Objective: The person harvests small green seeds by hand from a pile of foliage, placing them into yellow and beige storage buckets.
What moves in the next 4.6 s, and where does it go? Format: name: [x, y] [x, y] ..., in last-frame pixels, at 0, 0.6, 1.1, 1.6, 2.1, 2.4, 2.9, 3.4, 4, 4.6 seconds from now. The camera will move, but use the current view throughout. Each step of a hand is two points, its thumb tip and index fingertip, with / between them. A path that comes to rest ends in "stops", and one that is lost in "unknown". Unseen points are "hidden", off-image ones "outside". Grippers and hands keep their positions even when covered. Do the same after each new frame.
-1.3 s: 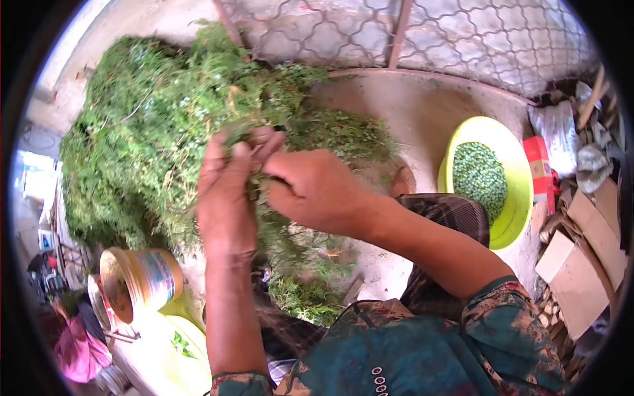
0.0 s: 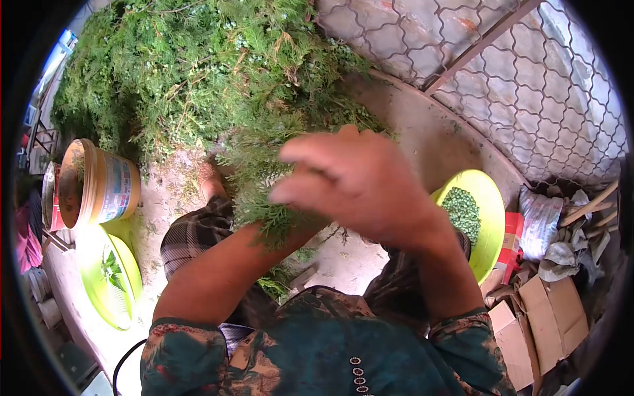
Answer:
green cypress sprig: [269, 183] [293, 189] [408, 119] [450, 124] [287, 168] [312, 167] [352, 174] [374, 150] [376, 188] [349, 181]
left hand: [347, 168]/[359, 150] [350, 169]/[356, 155] [327, 126]/[334, 115] [373, 142]/[375, 144] [325, 89]/[322, 93] [314, 74]/[320, 87] [291, 95]/[274, 91] [379, 167]/[386, 114] [380, 149]/[371, 153] [369, 145]/[359, 150]
right hand: [294, 179]/[305, 170] [304, 204]/[307, 184] [461, 111]/[454, 105] [493, 117]/[491, 109] [497, 206]/[497, 200] [395, 199]/[405, 136] [393, 138]/[386, 136] [385, 135]/[379, 129] [427, 119]/[421, 115] [456, 104]/[441, 113]

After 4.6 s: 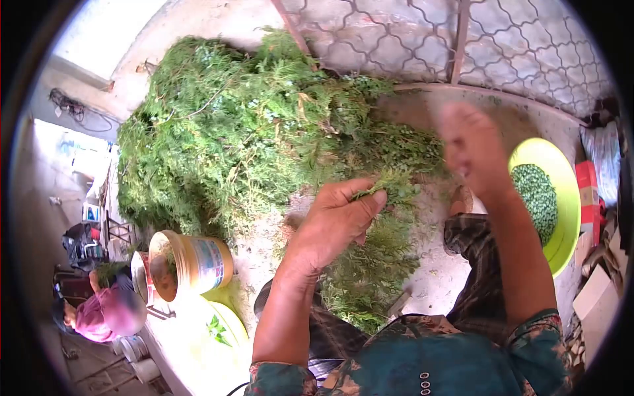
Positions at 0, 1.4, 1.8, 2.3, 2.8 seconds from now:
green cypress sprig: [376, 226] [359, 237] [351, 237] [352, 219] [380, 233]
left hand: [379, 192]/[380, 195] [323, 163]/[323, 174] [301, 155]/[309, 160] [284, 158]/[292, 156] [382, 219]/[373, 196]
right hand: [446, 111]/[439, 124] [395, 188]/[401, 194] [376, 212]/[379, 200] [381, 224]/[376, 206] [389, 200]/[391, 205]

